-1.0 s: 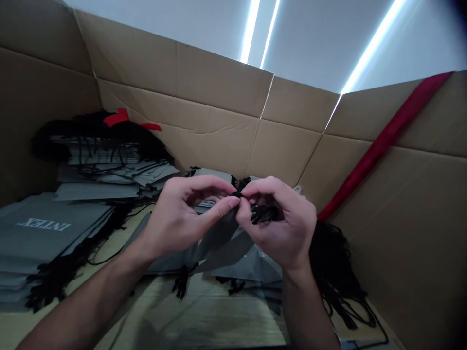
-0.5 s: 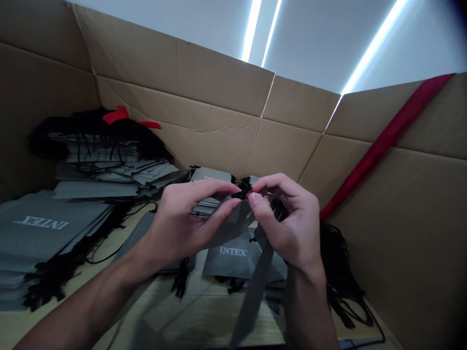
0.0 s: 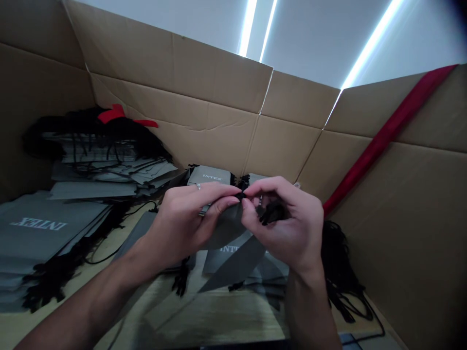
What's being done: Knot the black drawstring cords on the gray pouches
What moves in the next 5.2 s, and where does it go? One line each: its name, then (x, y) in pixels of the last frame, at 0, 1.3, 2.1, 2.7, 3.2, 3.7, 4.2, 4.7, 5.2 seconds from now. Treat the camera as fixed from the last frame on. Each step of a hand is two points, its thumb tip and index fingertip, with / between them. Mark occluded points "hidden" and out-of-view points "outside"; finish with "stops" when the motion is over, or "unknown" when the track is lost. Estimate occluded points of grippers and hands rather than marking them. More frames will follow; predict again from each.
gray INTEX drawstring pouch: (223, 231) (214, 244) (217, 247) (226, 228) (218, 224) (206, 229) (200, 265) (190, 279) (190, 285)
gray INTEX pouch with bunched cord: (235, 264) (232, 261) (247, 286) (241, 280) (256, 287) (256, 284) (249, 278) (278, 279) (273, 284)
left hand: (232, 200)/(242, 196) (243, 205)/(244, 192) (237, 206)/(242, 197) (237, 204)/(242, 206) (240, 212)/(242, 214) (231, 213)/(239, 219) (236, 212)/(235, 222) (242, 227)/(240, 241) (241, 232)/(243, 251)
right hand: (247, 203)/(245, 197) (245, 206)/(247, 202) (242, 196)/(242, 200) (245, 193)/(248, 193) (229, 219)/(244, 208) (232, 229)/(246, 199) (226, 217)/(239, 209) (239, 236)/(245, 227) (247, 231)/(247, 219)

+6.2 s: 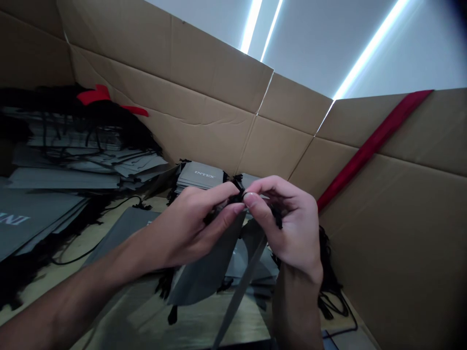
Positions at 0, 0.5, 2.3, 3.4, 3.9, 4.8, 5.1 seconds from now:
gray INTEX drawstring pouch: (203, 270) (197, 279) (193, 289) (209, 250) (200, 254) (208, 258) (211, 255)
gray INTEX pouch with bunched cord: (244, 277) (234, 274) (276, 288) (270, 285) (252, 279) (247, 291) (248, 294)
left hand: (238, 207)/(230, 220) (226, 207)/(214, 231) (236, 220)/(232, 242) (230, 200)/(215, 222) (239, 208)/(239, 201) (231, 209)/(226, 215) (231, 201)/(228, 207)
right hand: (241, 196)/(243, 202) (233, 198)/(237, 205) (257, 223)/(238, 209) (242, 218)/(243, 182) (240, 196)/(245, 195) (231, 196)/(233, 199) (236, 185)/(236, 194)

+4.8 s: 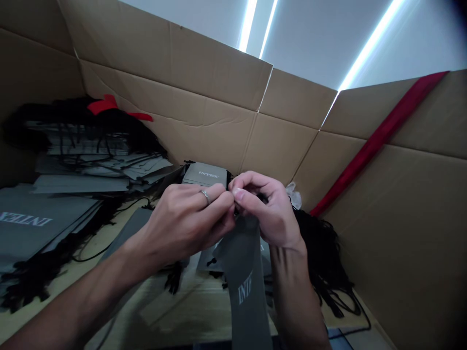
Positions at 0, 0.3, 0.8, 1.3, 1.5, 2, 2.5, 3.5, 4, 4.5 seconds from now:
gray INTEX drawstring pouch: (208, 253) hidden (202, 254) (201, 254) (209, 223) (147, 212) (134, 204) (115, 228) (132, 243) (150, 239)
gray INTEX pouch with bunched cord: (246, 284) (246, 287) (251, 268) (250, 277) (238, 275) (217, 263) (222, 254) (155, 348) (217, 284) hidden
left hand: (230, 205)/(225, 212) (230, 198)/(227, 204) (235, 203)/(232, 214) (233, 197)/(230, 212) (215, 173)/(212, 182) (187, 152)/(186, 150) (149, 202)/(150, 188) (141, 236)/(150, 217) (131, 225)/(126, 212) (143, 225)/(135, 224)
right hand: (229, 193)/(231, 196) (233, 182)/(234, 191) (230, 200)/(236, 194) (237, 183)/(240, 186) (215, 217)/(232, 209) (222, 206)/(215, 212) (208, 210)/(218, 191) (161, 242)/(183, 230) (179, 226)/(190, 232) unknown

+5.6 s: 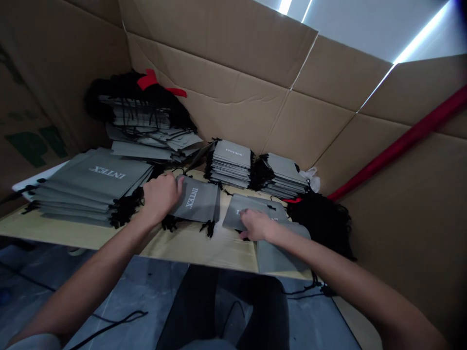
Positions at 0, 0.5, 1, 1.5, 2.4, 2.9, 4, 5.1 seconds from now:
gray INTEX drawstring pouch: (194, 200) (214, 176) stops
gray INTEX pouch with bunched cord: (282, 250) (302, 206) (283, 219) (273, 203) (287, 205) hidden hidden hidden
gray INTEX drawstring pouch: (254, 213) (278, 160) (272, 165) (267, 179) (265, 190) (263, 194) (268, 189) (268, 183)
left hand: (183, 179)/(171, 182) (244, 140)/(245, 169) (258, 156)/(256, 160) (269, 165)/(275, 163) (278, 158)/(273, 153) (274, 157)/(274, 153) (262, 174)/(267, 176) (261, 173)/(267, 176)
right hand: (241, 231)/(244, 224) (278, 163)/(273, 169) (261, 184)/(260, 175) (276, 156)/(273, 159) (280, 160)/(277, 158) (280, 159)/(278, 157) (274, 171)/(270, 169) (273, 169)/(274, 168)

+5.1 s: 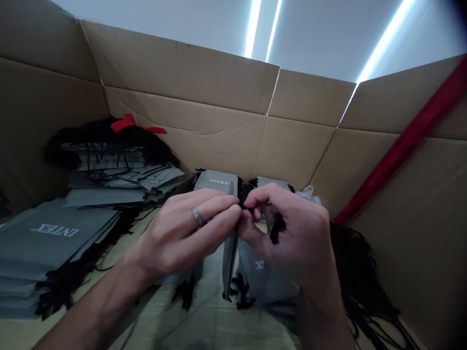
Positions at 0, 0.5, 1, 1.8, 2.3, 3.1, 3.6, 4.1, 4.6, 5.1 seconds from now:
gray INTEX pouch with bunched cord: hidden (261, 297) (261, 284) (255, 269) (260, 282) (259, 273) (270, 280) (258, 282) (255, 276) (247, 282)
gray INTEX drawstring pouch: (231, 248) (234, 282) (240, 248) (220, 245) (218, 255) (217, 255) (210, 243) (223, 229) (222, 256) (204, 275)
left hand: (233, 220)/(237, 227) (235, 219)/(240, 221) (239, 221)/(244, 224) (256, 215)/(239, 191) (239, 209)/(246, 197) (243, 206)/(243, 197) (240, 215)/(244, 200) (241, 204)/(234, 203) (234, 217)/(250, 221) (234, 219)/(234, 215)
right hand: (248, 214)/(246, 214) (247, 222)/(252, 216) (250, 221)/(251, 214) (248, 207)/(249, 203) (250, 196)/(252, 203) (247, 193)/(250, 194) (246, 196)/(248, 200) (249, 209)/(246, 205) (250, 213)/(249, 210) (248, 218)/(248, 218)

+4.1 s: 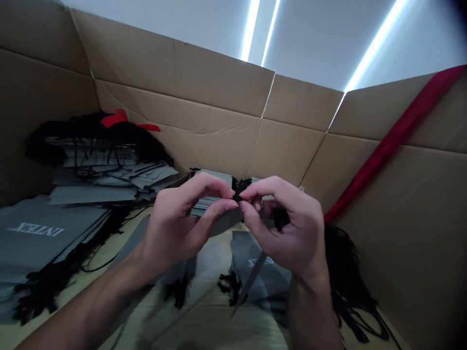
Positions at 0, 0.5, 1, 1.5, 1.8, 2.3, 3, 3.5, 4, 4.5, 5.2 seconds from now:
gray INTEX pouch with bunched cord: (252, 275) (248, 270) (241, 275) (241, 267) (243, 264) (253, 276) (265, 288) (264, 283) (265, 283) (258, 276) (262, 272)
gray INTEX drawstring pouch: (219, 226) (218, 251) (201, 269) (205, 267) (206, 273) (199, 286) (194, 276) (194, 281) (179, 286) (193, 283) (194, 265)
left hand: (237, 202)/(230, 202) (229, 214)/(245, 218) (230, 216)/(230, 212) (245, 213)/(245, 201) (238, 210)/(243, 215) (238, 215)/(241, 220) (241, 217)/(242, 235) (242, 221)/(238, 241) (240, 225)/(236, 248) (239, 210)/(230, 231) (238, 209)/(228, 229)
right hand: (244, 207)/(241, 203) (244, 211)/(244, 208) (243, 216)/(243, 215) (247, 204)/(249, 206) (245, 206)/(247, 204) (242, 193)/(246, 198) (236, 227)/(244, 214) (238, 228)/(238, 216) (235, 223)/(244, 216) (235, 210)/(238, 204) (241, 200)/(242, 203)

